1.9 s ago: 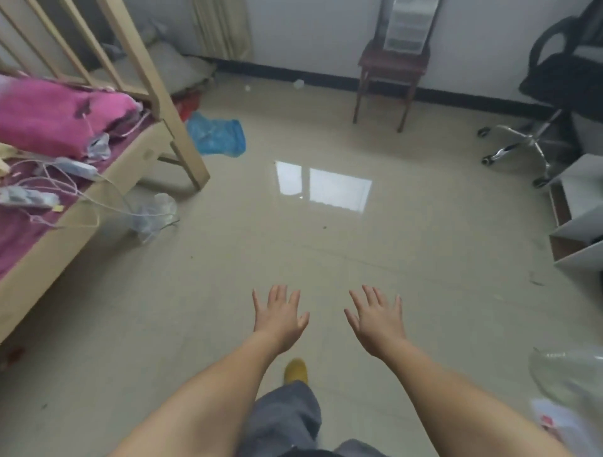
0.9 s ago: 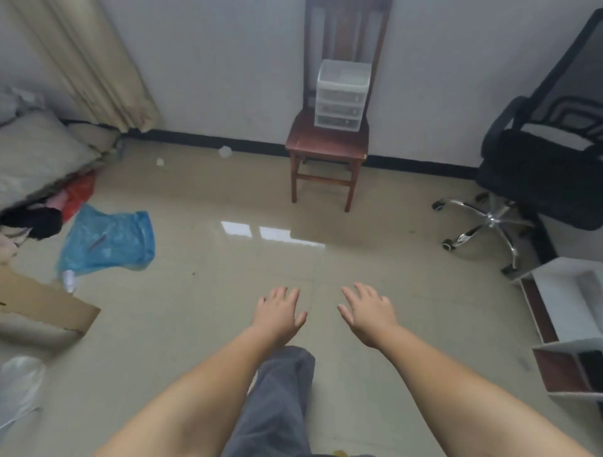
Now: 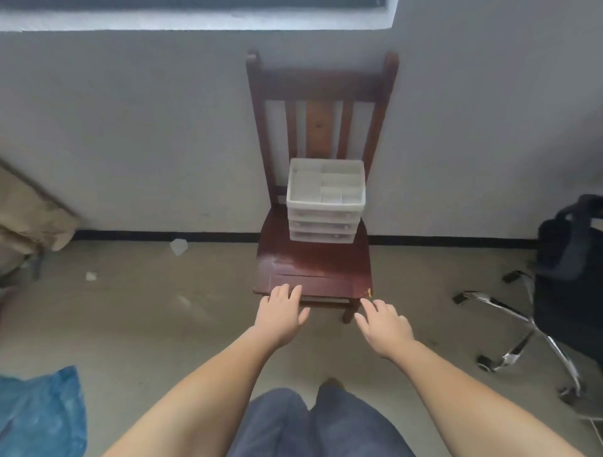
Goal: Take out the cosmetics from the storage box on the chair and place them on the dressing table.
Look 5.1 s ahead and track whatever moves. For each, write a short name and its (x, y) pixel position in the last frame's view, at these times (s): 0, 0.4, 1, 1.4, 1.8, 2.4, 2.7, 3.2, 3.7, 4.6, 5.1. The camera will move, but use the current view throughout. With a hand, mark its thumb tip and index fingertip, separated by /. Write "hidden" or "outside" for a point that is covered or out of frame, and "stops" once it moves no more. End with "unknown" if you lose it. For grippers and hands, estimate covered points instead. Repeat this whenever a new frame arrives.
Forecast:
clear plastic drawer: (323, 227) (323, 227) (330, 222) (329, 232) (321, 233) (321, 233) (321, 233) (323, 237) (323, 221) (342, 200) hidden
silver mirrored compact: hidden hidden hidden (307, 200) (307, 200) (306, 218) (310, 226) (305, 253) (308, 227) (271, 231) outside
translucent white makeup palette: hidden hidden hidden (326, 227) (326, 227) (325, 239) (330, 237) (335, 264) (332, 237) (300, 217) (219, 417)
left hand: (306, 305)/(298, 283) (302, 227)/(305, 205) (295, 229)/(305, 207) (296, 223)/(307, 198) (298, 238)/(309, 224) (301, 241)/(314, 223) (310, 251)/(312, 228) (307, 280)/(307, 253) (309, 249)/(310, 225) (277, 250)/(255, 228) outside
right hand: (357, 312)/(363, 297) (334, 246)/(331, 242) (322, 225)/(321, 221) (320, 264)/(319, 253) (323, 260)/(319, 265) (327, 251)/(329, 234) (328, 248)/(333, 233) (333, 275)/(337, 256) (332, 246)/(337, 238) (309, 229)/(301, 216) (245, 408)/(215, 402)

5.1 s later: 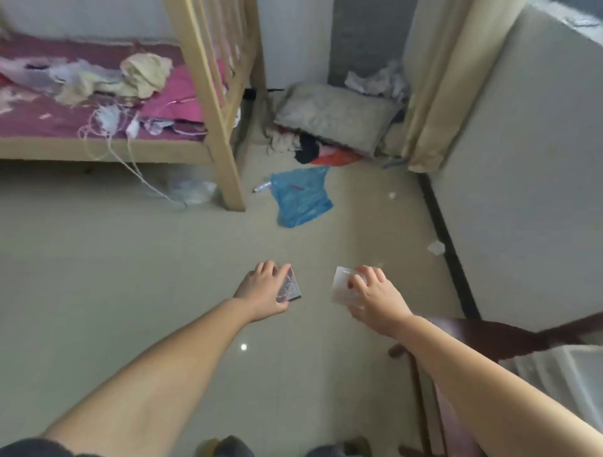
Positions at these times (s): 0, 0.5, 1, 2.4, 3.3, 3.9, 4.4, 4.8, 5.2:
silver mirrored compact: (286, 285) outside outside outside outside outside hidden hidden hidden
translucent white makeup palette: (347, 285) (41, 320) outside outside outside outside outside hidden hidden
left hand: (289, 297)/(289, 264) outside outside outside outside outside outside outside outside
right hand: (350, 306)/(352, 283) (53, 333)/(55, 308) outside outside outside outside outside outside outside

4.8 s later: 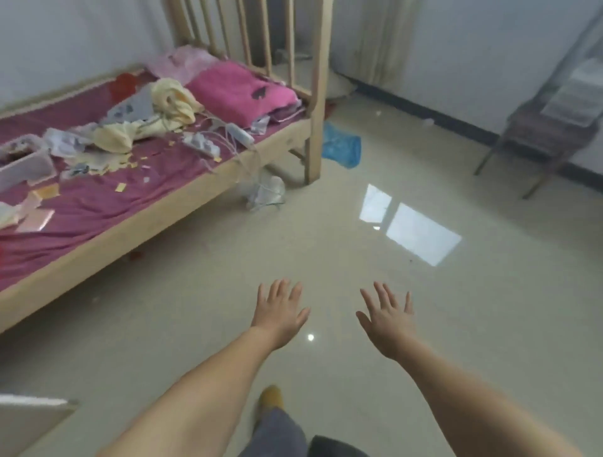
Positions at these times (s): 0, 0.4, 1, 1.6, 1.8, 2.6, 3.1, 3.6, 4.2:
peach four-pan palette: hidden hidden hidden hidden hidden hidden hidden (574, 91) (557, 114)
dark nine-pan eyeshadow palette: hidden hidden hidden hidden hidden hidden hidden (587, 93) (580, 104)
left hand: (307, 305)/(298, 278) (403, 239)/(399, 220) (509, 162)/(507, 150) (547, 108)/(545, 99) (558, 86)/(557, 80) (576, 79)/(587, 71) (565, 87)/(579, 80) (562, 93)/(578, 81) (552, 114)/(560, 111)
right hand: (358, 308)/(363, 285) (453, 259)/(462, 249) (560, 182)/(568, 180) (592, 122)/(595, 122) (602, 100)/outside (584, 104)/(579, 109) (567, 114)/(562, 116) (554, 128)/(555, 124) (569, 121)/(566, 117)

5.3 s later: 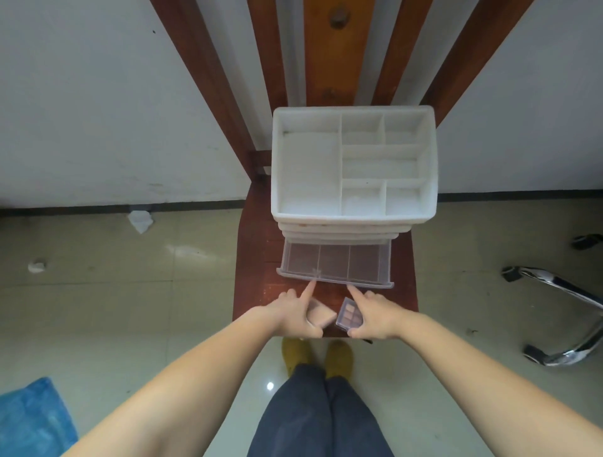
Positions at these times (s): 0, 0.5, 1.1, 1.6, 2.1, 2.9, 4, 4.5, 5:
clear plastic drawer: (336, 263) (337, 241) (359, 304) hidden hidden hidden hidden hidden hidden
peach four-pan palette: (320, 315) (322, 279) (189, 424) outside hidden hidden hidden hidden hidden
dark nine-pan eyeshadow palette: (350, 315) (359, 275) (212, 401) outside hidden hidden hidden hidden hidden
left hand: (320, 334)/(314, 277) (316, 296)/(317, 242) (206, 455)/(157, 405) outside unknown
right hand: (346, 331)/(348, 281) (357, 291)/(358, 240) (248, 388)/(220, 346) outside unknown

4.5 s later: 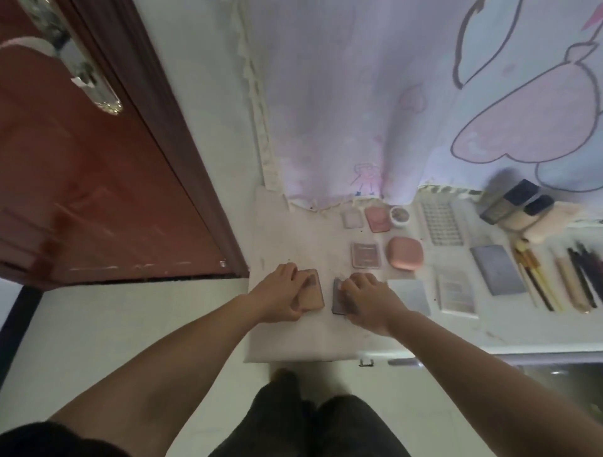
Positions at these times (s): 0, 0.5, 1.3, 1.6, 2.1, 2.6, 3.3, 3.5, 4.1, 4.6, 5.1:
peach four-pan palette: (309, 291) (289, 289) (302, 249) (288, 228) (280, 223) stops
dark nine-pan eyeshadow palette: (344, 297) (347, 296) (351, 296) (351, 296) (351, 296) (351, 296) (314, 262) (299, 262) (273, 268) (272, 264) (271, 261)
left hand: (302, 309)/(309, 273) (290, 285)/(279, 269) (282, 241)/(301, 240) (274, 222)/(285, 218) (258, 222)/(266, 229) (287, 267)/(292, 264) (300, 249)/(326, 258) (289, 246)/(315, 252) (250, 269)/(261, 264) (250, 263)/(251, 253) (378, 293)/(381, 297)
right hand: (346, 314)/(343, 283) (295, 302)/(287, 268) (322, 206)/(313, 211) (312, 204)/(302, 204) (299, 200)/(291, 203) (333, 272)/(333, 270) (314, 282)/(314, 254) (304, 275)/(301, 251) (282, 222)/(276, 227) (285, 215)/(283, 213) (403, 301)/(395, 288)

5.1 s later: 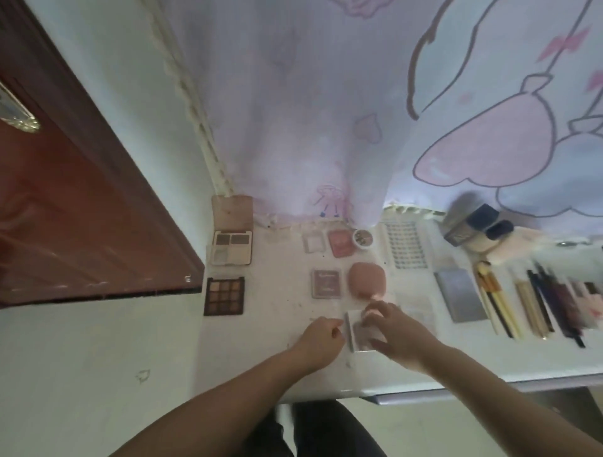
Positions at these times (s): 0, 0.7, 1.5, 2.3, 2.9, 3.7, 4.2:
silver mirrored compact: (365, 331) (299, 299) (234, 322) (225, 352) (232, 361) (220, 355) (220, 355)
small square mauve palette: (326, 284) (326, 284) (326, 284) (326, 284) (326, 284) (323, 282) (313, 289)
left hand: (337, 328)/(342, 329) (289, 282)/(314, 285) (227, 302)/(256, 305) (193, 356)/(209, 353) (205, 360)/(206, 334) (307, 294)/(302, 281) (299, 280)/(321, 285)
right hand: (364, 336)/(357, 320) (292, 327)/(293, 294) (225, 324)/(227, 300) (198, 300)/(216, 316) (198, 312)/(209, 317) (319, 295)/(316, 274) (310, 305)/(307, 284)

